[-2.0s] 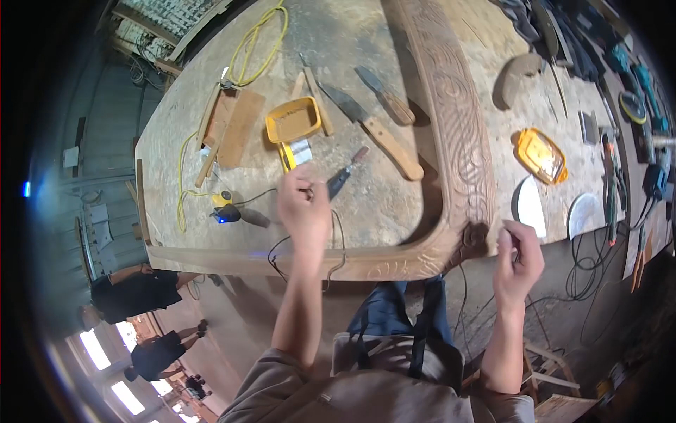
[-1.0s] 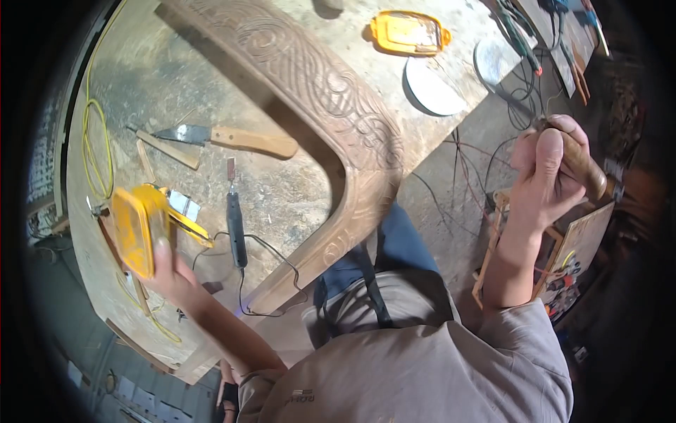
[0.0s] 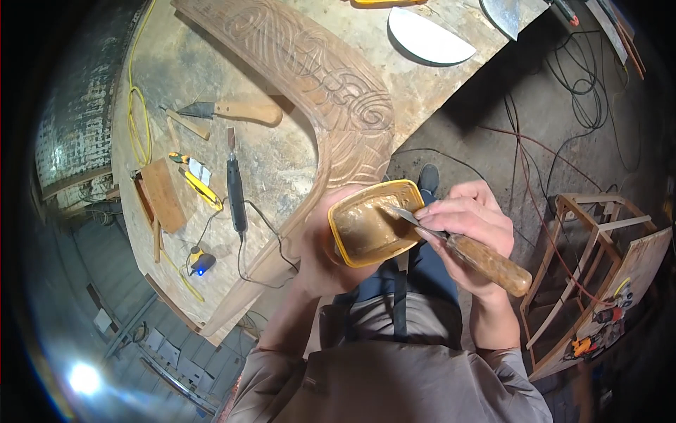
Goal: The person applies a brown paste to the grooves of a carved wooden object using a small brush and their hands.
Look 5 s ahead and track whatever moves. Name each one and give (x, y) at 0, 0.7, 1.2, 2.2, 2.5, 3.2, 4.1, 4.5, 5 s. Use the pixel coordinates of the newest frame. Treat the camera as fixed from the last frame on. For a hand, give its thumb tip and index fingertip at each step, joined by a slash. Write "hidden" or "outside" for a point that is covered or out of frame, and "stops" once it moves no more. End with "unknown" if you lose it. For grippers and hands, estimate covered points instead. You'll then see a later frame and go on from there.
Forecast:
yellow tub of brown paste: (377, 223) (362, 231) (297, 230) (301, 235) (298, 236) (309, 221) (337, 246) (305, 235) (304, 235)
narrow putty knife with worn wooden handle: (462, 247) (433, 274) (427, 193) (405, 197) (405, 195) (440, 255) (399, 259) (464, 240) (404, 199)
left hand: (389, 249)/(369, 192) (373, 256)/(366, 203) (323, 239)/(280, 204) (325, 240)/(296, 209) (323, 241)/(293, 211) (329, 241)/(294, 192) (354, 261)/(336, 212) (325, 248)/(288, 206) (327, 245)/(288, 208)
right hand: (422, 227)/(430, 223) (411, 247)/(413, 239) (407, 170)/(419, 169) (391, 174)/(403, 166) (388, 173)/(402, 164) (423, 242)/(436, 236) (374, 239)/(376, 237) (445, 223)/(460, 217) (387, 175)/(403, 167)

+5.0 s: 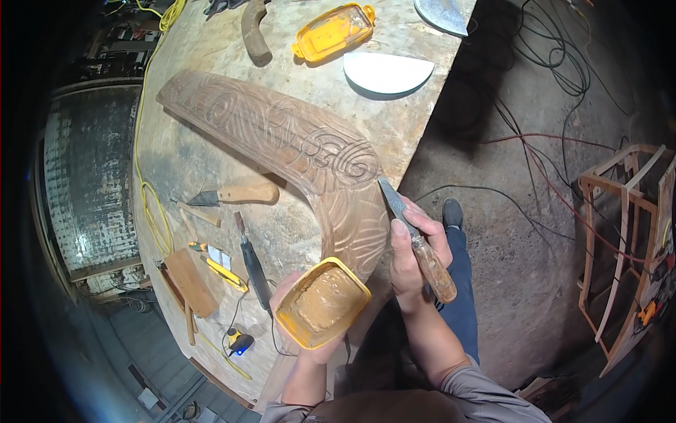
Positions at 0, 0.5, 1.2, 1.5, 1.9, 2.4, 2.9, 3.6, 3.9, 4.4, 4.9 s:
yellow tub of brown paste: (323, 302) (326, 305) (324, 304) (368, 330) (476, 304) (486, 303) (482, 303) (475, 306) (475, 305) (441, 272) (460, 269)
narrow putty knife with worn wooden handle: (418, 242) (419, 239) (529, 183) (536, 100) (420, 81) (376, 97) (376, 98) (380, 97) (383, 99) (485, 180) (491, 202)
left hand: (354, 308)/(306, 279) (360, 312)/(300, 280) (352, 332)/(312, 282) (389, 351)/(343, 313) (502, 306)/(446, 300) (506, 315)/(459, 301) (502, 316)/(457, 301) (495, 320)/(452, 304) (495, 319)/(451, 303) (473, 280)/(409, 271) (487, 276)/(424, 262)
right hand: (392, 223)/(406, 210) (392, 221)/(406, 212) (516, 204)/(497, 138) (539, 102)/(512, 92) (410, 109)/(409, 102) (372, 134)/(374, 121) (372, 138)/(376, 130) (376, 139)/(376, 135) (375, 140)/(378, 136) (459, 230)/(461, 209) (461, 232)/(466, 227)

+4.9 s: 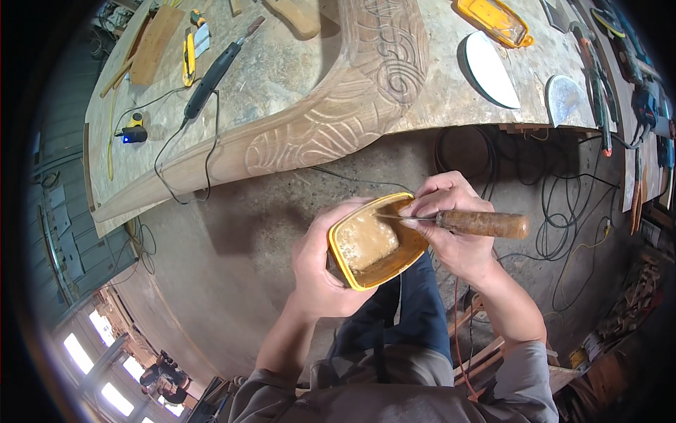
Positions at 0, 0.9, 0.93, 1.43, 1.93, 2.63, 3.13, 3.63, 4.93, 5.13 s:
yellow tub of brown paste: (378, 241) (363, 263) (362, 263) (357, 260) (356, 260) (368, 240) (384, 250) (368, 257) (373, 274) (370, 273)
narrow putty knife with worn wooden handle: (454, 221) (475, 87) (475, 87) (470, 84) (472, 86) (442, 232) (455, 236) (525, 147) (465, 71) (464, 73)
left hand: (389, 270)/(360, 204) (369, 289)/(347, 241) (369, 288)/(347, 241) (365, 286)/(343, 238) (363, 285)/(342, 239) (384, 270)/(354, 203) (397, 276)/(369, 213) (379, 285)/(349, 231) (377, 298)/(359, 252) (376, 297)/(355, 251)
right hand: (408, 216)/(419, 216) (439, 94)/(442, 94) (439, 93)/(442, 93) (433, 92)/(440, 87) (434, 94)/(441, 88) (401, 227)/(411, 228) (416, 227)/(427, 230) (485, 145)/(491, 146) (431, 83)/(434, 84) (432, 84)/(434, 83)

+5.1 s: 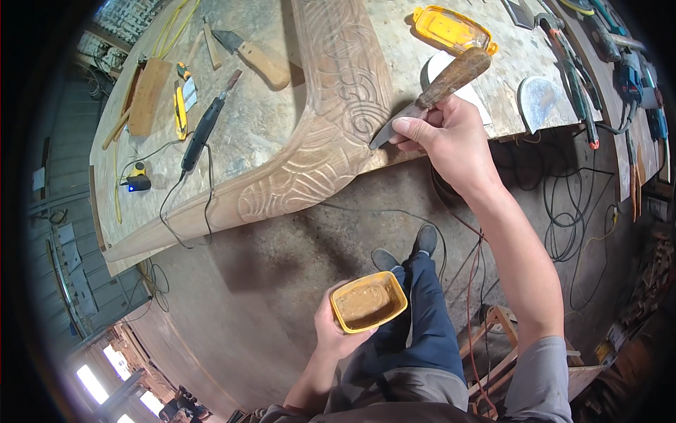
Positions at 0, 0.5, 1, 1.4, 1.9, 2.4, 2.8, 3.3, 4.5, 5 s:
yellow tub of brown paste: (369, 302) (367, 301) (363, 298) (362, 297) (360, 297) (355, 287) (354, 261) (370, 269) (383, 305) (377, 303)
narrow putty knife with worn wooden handle: (430, 98) (431, 97) (432, 99) (430, 100) (434, 103) (440, 105) (479, 207) (435, 248) (430, 97) (430, 99)
left hand: (376, 324)/(352, 282) (374, 325)/(351, 282) (372, 323)/(346, 278) (372, 320)/(344, 275) (371, 320)/(343, 276) (368, 310)/(334, 265) (370, 291)/(333, 237) (389, 293)/(354, 236) (391, 326)/(368, 284) (385, 324)/(363, 282)
right hand: (399, 116)/(402, 114) (399, 117)/(404, 114) (399, 116)/(406, 115) (396, 118)/(400, 118) (400, 121)/(400, 121) (403, 123)/(406, 120) (415, 206)/(434, 203) (399, 240)/(411, 251) (400, 118)/(404, 114) (401, 118)/(408, 117)

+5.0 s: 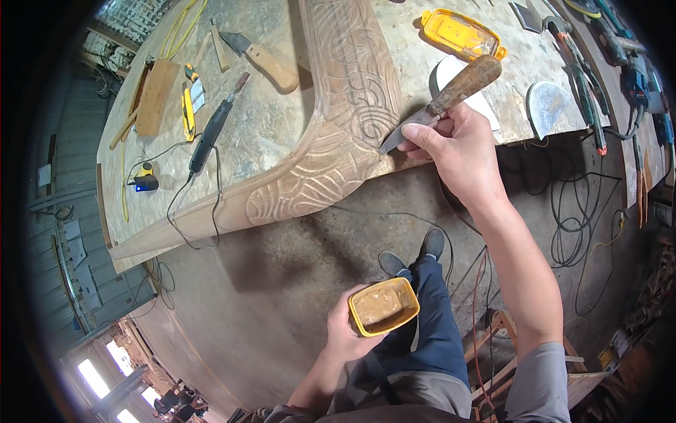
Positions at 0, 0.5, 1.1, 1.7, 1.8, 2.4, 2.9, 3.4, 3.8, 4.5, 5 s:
yellow tub of brown paste: (383, 307) (377, 305) (342, 305) (241, 224) (243, 212) (233, 196) (233, 199) (233, 200) (233, 200) stops
narrow putty knife with worn wooden handle: (439, 105) (438, 106) (496, 170) (405, 260) (389, 256) (336, 219) (333, 214) (335, 217) (331, 212) (329, 216) (325, 211)
left hand: (391, 328)/(370, 286) (385, 328)/(364, 285) (355, 337)/(320, 282) (242, 254)/(221, 190) (249, 247)/(228, 174) (243, 232)/(235, 160) (249, 227)/(238, 162) (252, 225)/(240, 165) (251, 220)/(243, 166) (251, 234)/(244, 163) (254, 225)/(255, 174)
right hand: (410, 123)/(417, 122) (408, 125)/(416, 123) (462, 178)/(471, 158) (370, 235)/(402, 217) (366, 224)/(398, 218) (348, 196)/(358, 188) (343, 193)/(357, 182) (345, 196)/(357, 186) (342, 192)/(351, 183) (341, 196)/(351, 184) (339, 196)/(348, 183)

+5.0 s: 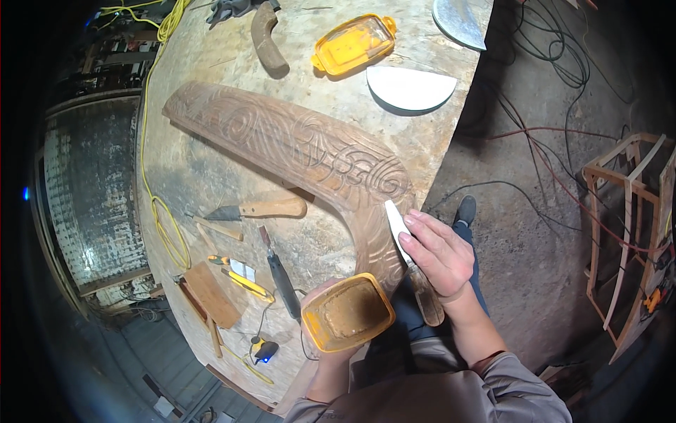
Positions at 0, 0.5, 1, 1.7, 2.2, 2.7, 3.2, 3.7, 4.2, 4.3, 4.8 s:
narrow putty knife with worn wooden handle: (413, 263) (419, 262) (424, 261) (429, 259) (418, 258) (424, 258) (431, 260) (447, 253) (439, 256) (433, 255) (493, 306)
left hand: (379, 317)/(346, 287) (382, 336)/(339, 283) (379, 334)/(335, 283) (380, 310)/(357, 291) (377, 309)/(354, 290) (377, 312)/(348, 288) (370, 311)/(340, 287) (371, 319)/(325, 287) (375, 326)/(325, 284) (376, 327)/(328, 282) (379, 330)/(353, 290)
right hand: (412, 244)/(408, 233) (416, 243)/(413, 232) (418, 241)/(417, 228) (420, 241)/(419, 227) (415, 238)/(412, 227) (422, 237)/(417, 226) (423, 240)/(420, 227) (434, 229)/(437, 218) (423, 235)/(425, 221) (416, 236)/(418, 220) (453, 282)/(463, 278)

